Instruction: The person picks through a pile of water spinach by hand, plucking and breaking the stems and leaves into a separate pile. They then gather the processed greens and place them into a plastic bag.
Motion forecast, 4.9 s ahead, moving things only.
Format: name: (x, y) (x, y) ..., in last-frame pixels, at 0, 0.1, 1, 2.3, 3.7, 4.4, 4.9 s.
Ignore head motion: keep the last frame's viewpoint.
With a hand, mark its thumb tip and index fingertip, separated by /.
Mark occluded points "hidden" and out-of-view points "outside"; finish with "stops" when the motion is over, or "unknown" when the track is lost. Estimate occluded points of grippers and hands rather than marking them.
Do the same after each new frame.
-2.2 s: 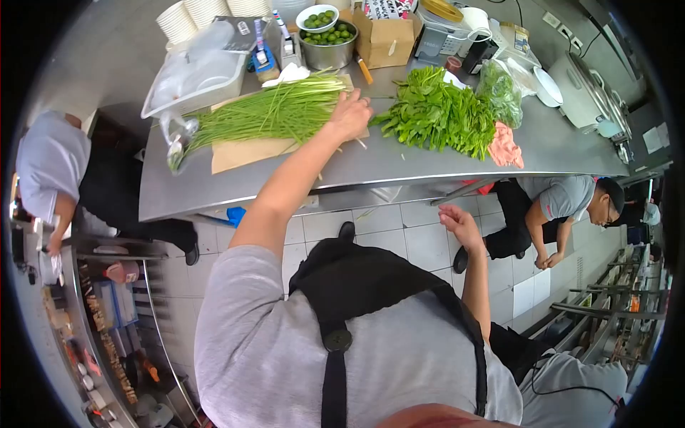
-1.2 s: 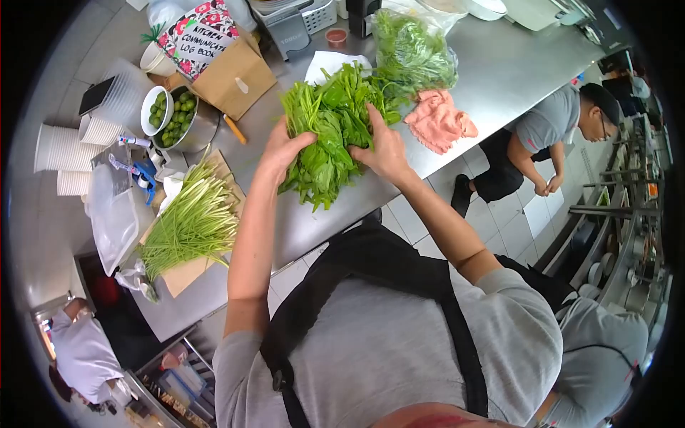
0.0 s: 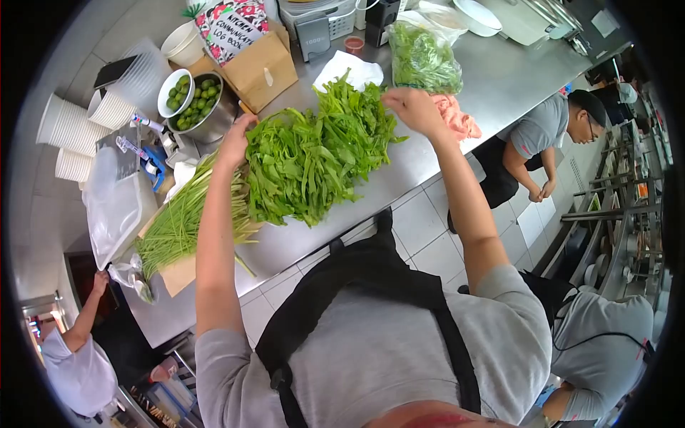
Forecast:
pile of leafy water spinach: (316, 155) (318, 155) (311, 162) (307, 220) stops
small bunch of water spinach stalks: hidden hidden hidden (276, 117) (316, 114) (299, 116) (259, 115)
left hand: (251, 131)/(257, 116) (250, 131)/(257, 117) (258, 168)/(237, 142) (275, 109)/(268, 105) (319, 101)/(314, 101) (300, 99)/(301, 96) (254, 109)/(252, 108)
right hand: (386, 102)/(382, 96) (381, 80)/(373, 73) (370, 108)/(365, 83) (348, 64)/(347, 63) (328, 96)/(326, 86) (293, 103)/(294, 103) (353, 72)/(344, 67)

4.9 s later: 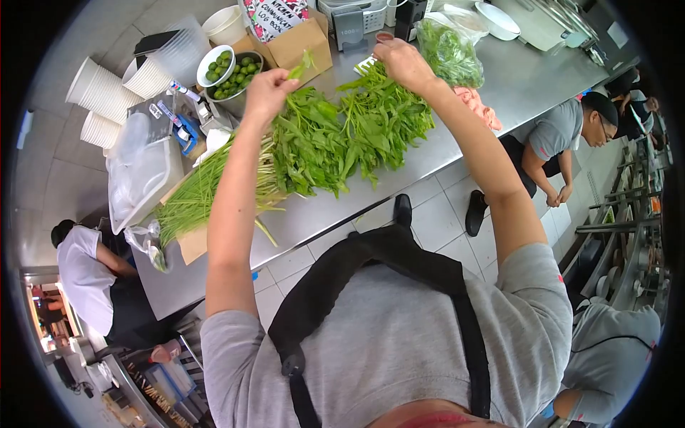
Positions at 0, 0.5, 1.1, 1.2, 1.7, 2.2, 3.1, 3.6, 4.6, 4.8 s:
small bunch of water spinach stalks: (300, 86) (289, 93) (337, 92) (339, 93) (338, 99) (310, 106) (346, 74) (317, 96) (280, 84) (265, 84)
left hand: (296, 80)/(293, 79) (276, 69)/(282, 70) (338, 71)/(339, 71) (341, 74)/(343, 72) (346, 78)/(349, 75) (308, 91)/(308, 90) (361, 57)/(359, 50) (323, 74)/(328, 76) (263, 57)/(266, 52) (250, 60)/(254, 55)
right hand: (387, 54)/(379, 50) (341, 105)/(332, 103) (353, 58)/(348, 55) (358, 52)/(355, 48) (346, 37)/(343, 36) (366, 35)/(364, 31) (360, 45)/(351, 36) (347, 59)/(341, 52) (342, 109)/(338, 107) (351, 105)/(348, 102)

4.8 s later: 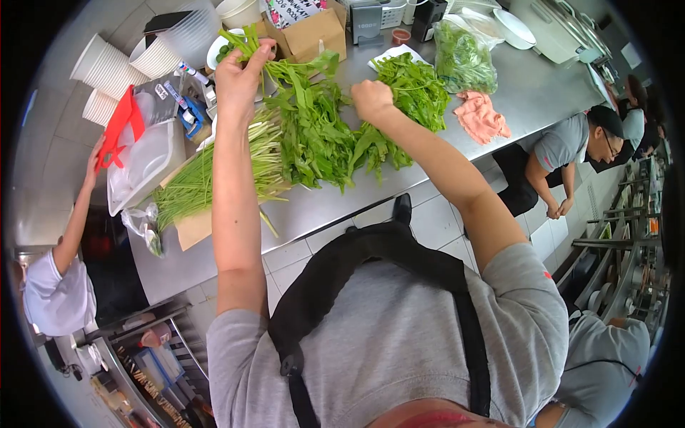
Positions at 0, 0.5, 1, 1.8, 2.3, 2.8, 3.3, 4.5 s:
small bunch of water spinach stalks: (280, 71) (290, 80) (336, 64) (292, 92) (295, 90) (299, 98) (300, 98) (326, 85)
left hand: (268, 45)/(272, 39) (283, 54)/(285, 49) (341, 36)/(341, 38) (291, 61)/(297, 62) (302, 64)/(303, 70) (304, 63)/(304, 55) (306, 67)/(297, 75) (336, 59)/(337, 55)
right hand: (364, 99)/(361, 96) (373, 36)/(378, 35) (352, 34)/(349, 30) (342, 52)/(339, 51) (343, 55)/(346, 51) (372, 67)/(374, 60) outside (343, 58)/(341, 53)

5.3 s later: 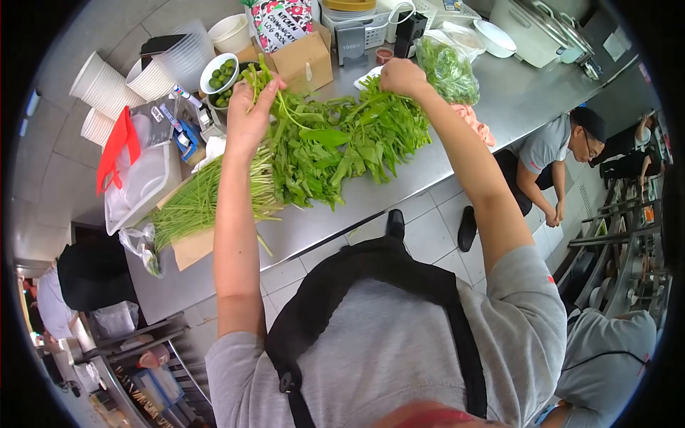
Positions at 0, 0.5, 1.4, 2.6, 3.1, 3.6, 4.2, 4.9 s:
small bunch of water spinach stalks: (287, 111) (339, 91) (299, 82) (282, 60) (259, 71) (258, 71) (230, 99) (272, 100)
left hand: (276, 80)/(281, 82) (347, 55)/(351, 53) (279, 49)/(285, 47) (247, 28)/(257, 27) (216, 40)/(231, 33) (207, 46)/(219, 40) (184, 80)/(194, 75) (271, 53)/(269, 48)
right hand: (387, 78)/(388, 71) (363, 41)/(369, 44) (362, 55)/(358, 52) (372, 83)/(368, 80) (336, 110)/(331, 105) (336, 97)/(333, 94) (322, 69)/(326, 67) (318, 16)/(330, 18)

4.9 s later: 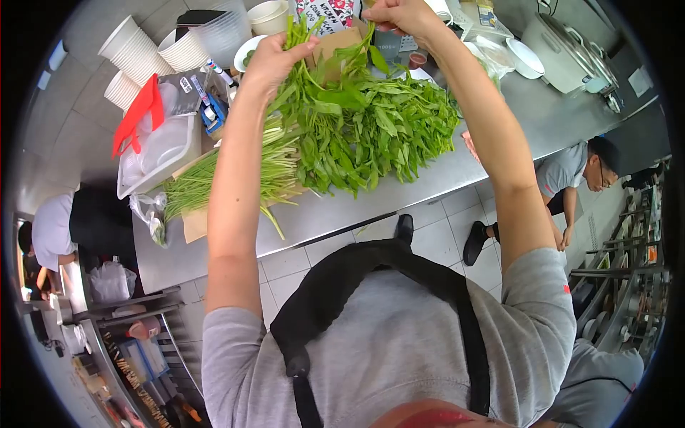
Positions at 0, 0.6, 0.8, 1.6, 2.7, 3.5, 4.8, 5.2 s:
small bunch of water spinach stalks: (310, 83) (291, 81) (269, 85) (336, 67) (285, 90) (269, 91) (301, 83) (283, 90)
left hand: (317, 39)/(315, 34) (299, 44)/(297, 44) (279, 50)/(279, 51) (344, 30)/(343, 25) (293, 50)/(294, 52) (275, 56)/(274, 56) (280, 49)/(286, 45) (251, 57)/(254, 54)
right hand: (367, 11)/(378, 15) (360, 21)/(364, 26) (386, 54)/(393, 56) (351, 26)/(355, 22) (369, 96)/(369, 92) (368, 79)/(364, 78) (308, 60)/(306, 49) (367, 44)/(366, 42)

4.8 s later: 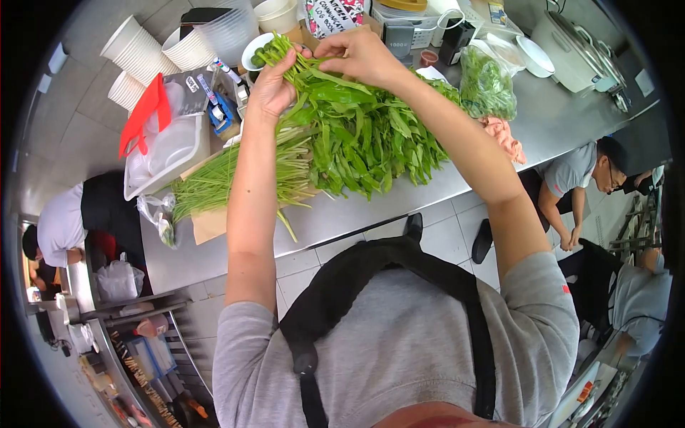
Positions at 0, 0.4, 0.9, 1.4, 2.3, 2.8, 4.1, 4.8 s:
small bunch of water spinach stalks: (315, 83) (295, 90) (290, 93) (297, 98) (334, 91) (320, 99) (350, 91) (325, 91)
left hand: (291, 48)/(298, 44) (261, 56)/(264, 53) (253, 58)/(262, 56) (292, 63)/(295, 59) (339, 53)/(334, 52) (315, 57)/(316, 57) (338, 54)/(335, 50) (334, 57)/(330, 53)
right hand: (322, 60)/(319, 49) (381, 43)/(380, 40) (343, 109)/(343, 108) (360, 56)/(362, 55) (346, 50)/(349, 53) (381, 32)/(382, 39) (356, 55)/(358, 54) (381, 21)/(380, 16)

